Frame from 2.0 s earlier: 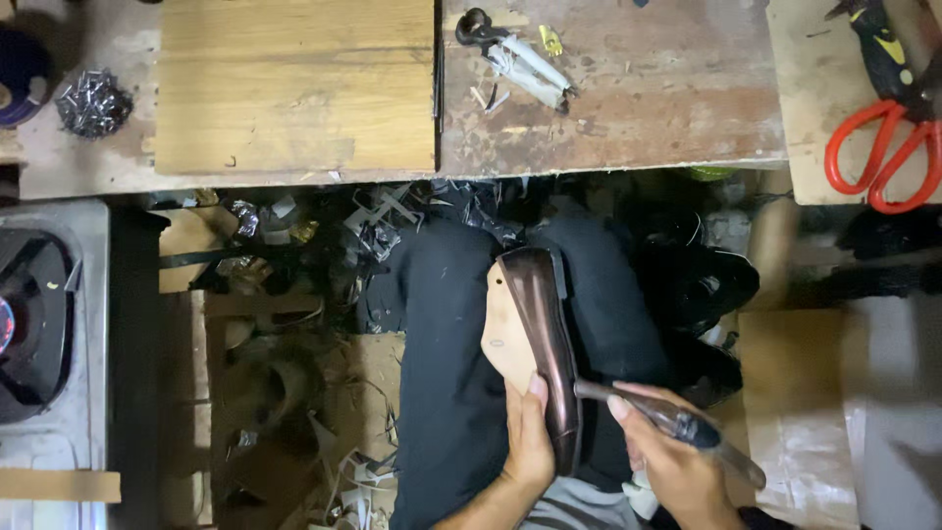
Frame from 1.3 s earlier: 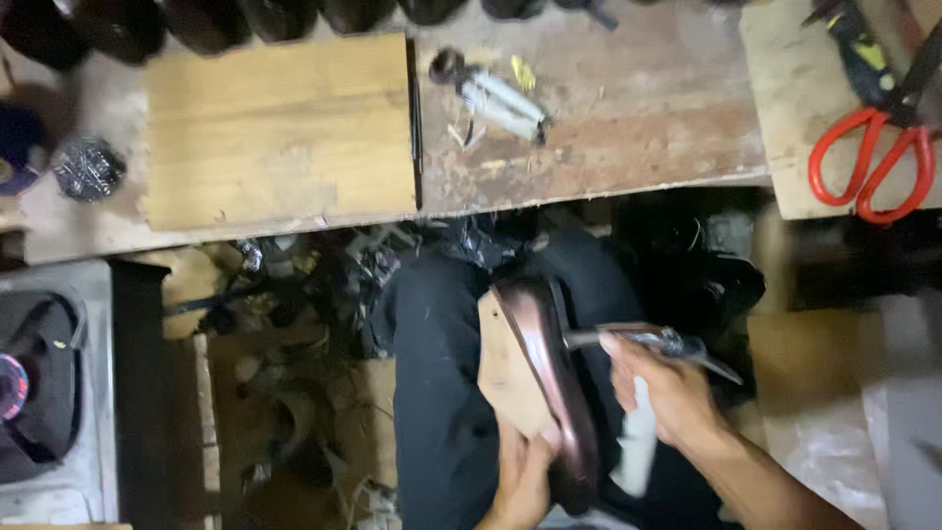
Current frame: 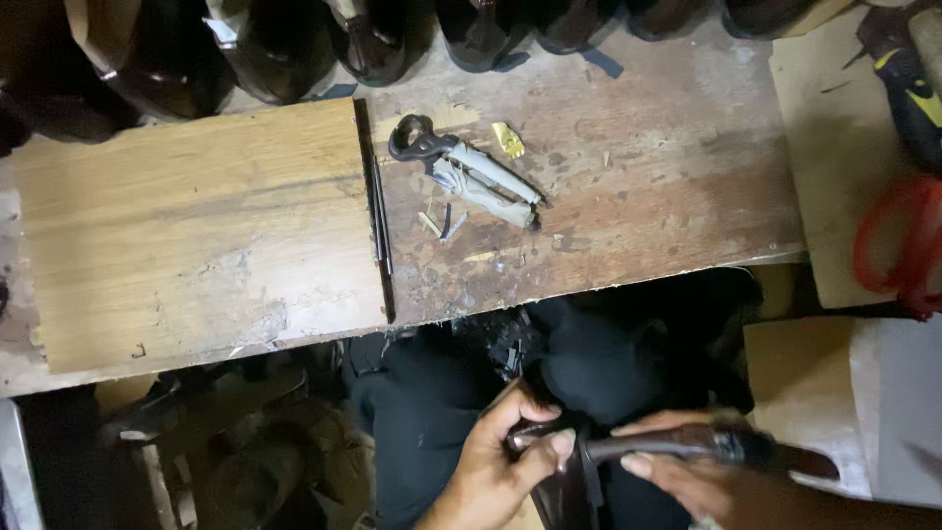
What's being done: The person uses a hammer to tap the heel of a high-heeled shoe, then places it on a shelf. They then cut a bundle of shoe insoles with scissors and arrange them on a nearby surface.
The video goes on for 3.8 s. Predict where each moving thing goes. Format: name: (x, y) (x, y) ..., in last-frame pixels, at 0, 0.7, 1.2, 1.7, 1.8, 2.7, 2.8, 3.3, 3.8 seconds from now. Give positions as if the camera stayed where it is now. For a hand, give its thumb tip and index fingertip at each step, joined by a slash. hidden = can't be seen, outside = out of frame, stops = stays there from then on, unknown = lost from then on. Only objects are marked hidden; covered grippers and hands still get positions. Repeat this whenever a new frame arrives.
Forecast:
glossy brown shoe on a wooden last: (553, 483) (550, 484) outside outside outside (550, 475) (551, 479) (549, 465) (545, 464)
hammer with white-wrapped handle: (714, 468) (705, 441) outside outside outside outside outside (689, 521) outside
left hand: (564, 442)/(549, 428) (560, 429)/(546, 430) outside outside outside (530, 500)/(561, 485) (540, 508)/(563, 485) (550, 509)/(563, 481) (539, 503)/(556, 471)
right hand: (642, 469)/(628, 454) (639, 428)/(623, 423) outside outside outside outside/(642, 497) (658, 529)/(634, 497) (633, 506)/(619, 488) outside

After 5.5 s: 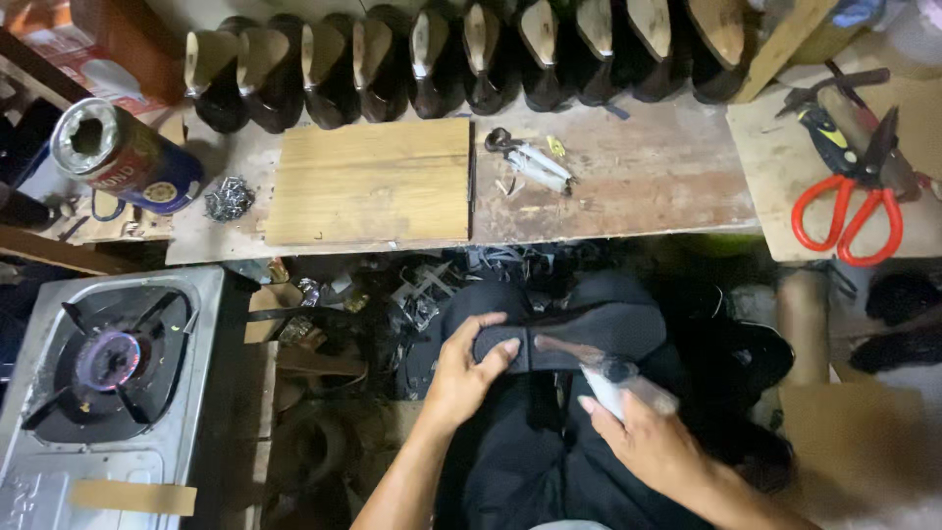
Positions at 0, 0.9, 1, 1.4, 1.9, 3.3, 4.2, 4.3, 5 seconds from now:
glossy brown shoe on a wooden last: (567, 337) (577, 333) (579, 333) (578, 335) (579, 335) (567, 339) (565, 347) (558, 348) (633, 363)
hammer with white-wrapped handle: (612, 395) (899, 504) (924, 504) (925, 466) (892, 468) (713, 360) (739, 183) (729, 181) (732, 162)
left hand: (514, 348)/(506, 322) (546, 340)/(552, 295) (545, 341)/(552, 296) (544, 360)/(549, 301) (552, 369)/(551, 299) (534, 342)/(541, 300) (581, 389)/(560, 325) (571, 385)/(555, 309) (566, 351)/(571, 283)
right hand: (588, 403)/(603, 380) (776, 456)/(778, 396) (823, 528)/(814, 455) (757, 424)/(735, 386) (768, 467)/(741, 443) (672, 401)/(684, 397) (730, 236)/(752, 196) (732, 236)/(751, 195) (691, 424)/(677, 373)

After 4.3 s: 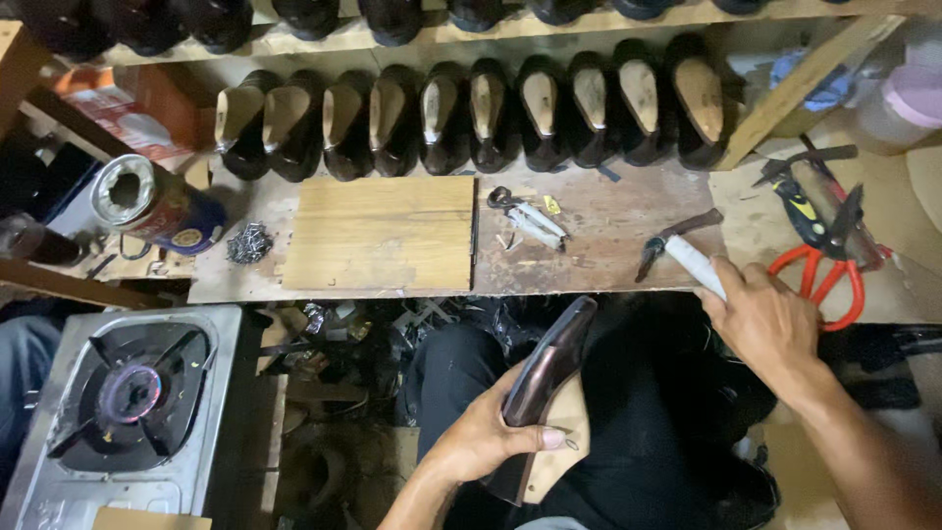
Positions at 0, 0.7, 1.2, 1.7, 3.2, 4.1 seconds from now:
glossy brown shoe on a wooden last: (545, 400) (612, 421) (607, 437) (600, 394) (605, 366) (487, 240)
left hand: (556, 438)/(543, 362) (552, 409)/(558, 345) (554, 403)/(557, 370) (510, 306)/(533, 300) (480, 298)/(481, 272) (486, 258)/(466, 213)
right hand: (705, 298)/(721, 261) (662, 478)/(651, 430) (661, 482)/(641, 441) (679, 422)/(636, 368) (680, 380)/(640, 344) (540, 298)/(536, 268)

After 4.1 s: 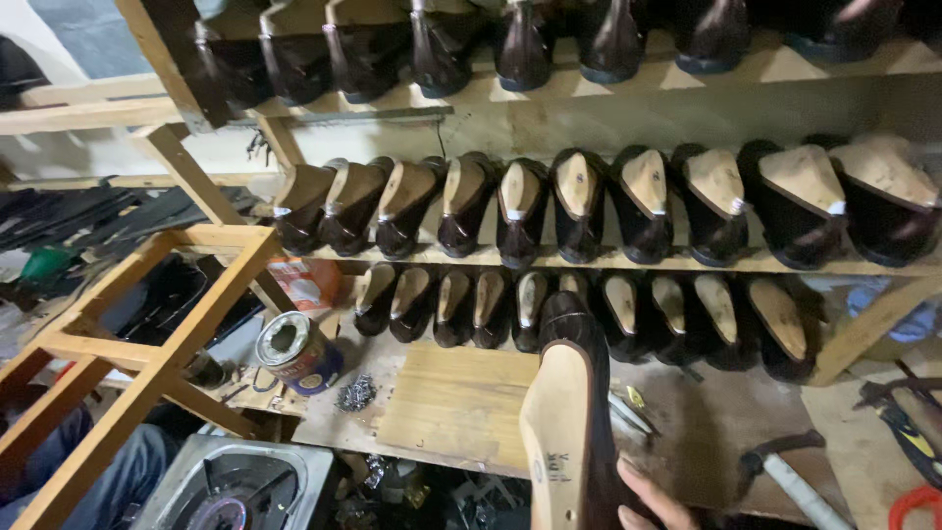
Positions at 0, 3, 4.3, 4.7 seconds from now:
right hand: (624, 503)/(619, 466) (518, 276)/(499, 216) (616, 526)/(614, 472) outside/(622, 482)

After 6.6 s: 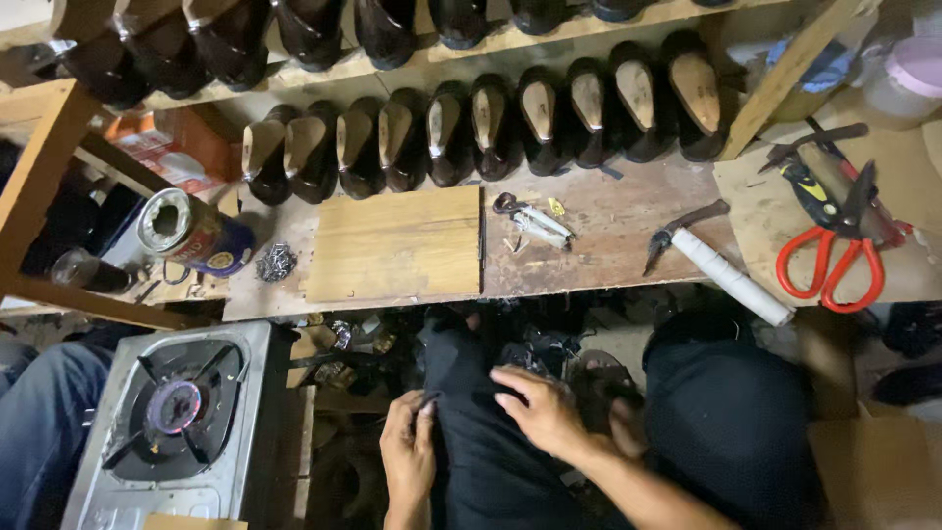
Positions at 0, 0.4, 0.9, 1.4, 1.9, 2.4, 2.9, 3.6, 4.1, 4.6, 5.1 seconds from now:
left hand: (428, 404)/(426, 394) (448, 463)/(431, 483) (427, 455)/(441, 442) (591, 423)/(581, 375) (590, 364)/(609, 378) (572, 335)/(596, 339) (565, 353)/(580, 331) (537, 370)/(544, 350) (499, 366)/(533, 385) (561, 414)/(562, 404) (487, 336)/(488, 331)
right hand: (501, 394)/(496, 367) (504, 465)/(498, 466) (680, 390)/(587, 366) (668, 385)/(570, 352) (578, 425)/(585, 356) (696, 362)/(611, 324) (727, 335)/(649, 286) (643, 393)/(604, 303) (650, 334)/(574, 298) (628, 353)/(580, 321) (724, 261)/(744, 228)

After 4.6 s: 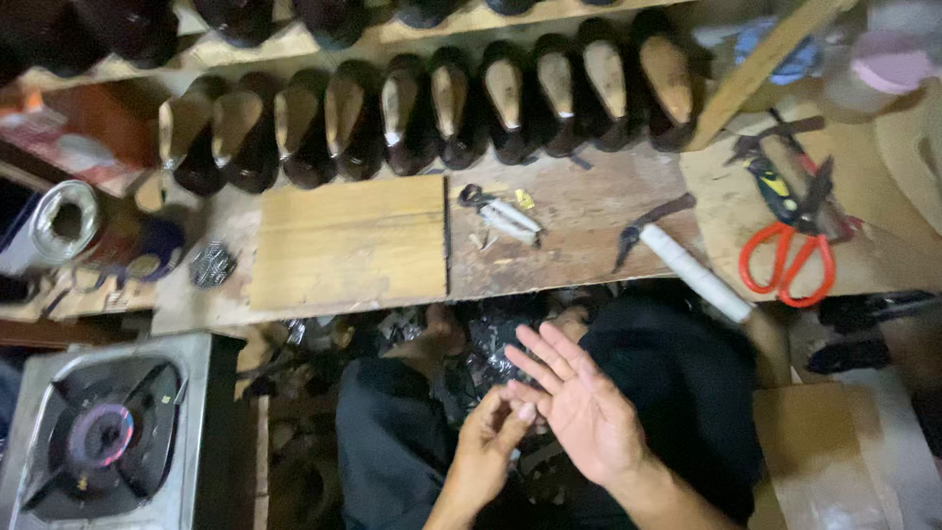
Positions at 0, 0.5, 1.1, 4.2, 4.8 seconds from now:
hammer with white-wrapped handle: (684, 265) (677, 267) (674, 266) (632, 287) (632, 287)
tied bundle of black shoe soles: hidden hidden hidden outside (660, 434)
left hand: (529, 413)/(529, 401) (452, 337)/(452, 330) (434, 248)/(428, 243) (455, 242)/(422, 203) (623, 464)/(619, 423)
right hand: (597, 359)/(547, 323) (686, 257)/(706, 224) (652, 249)/(669, 223) outside (680, 470)/(761, 400)

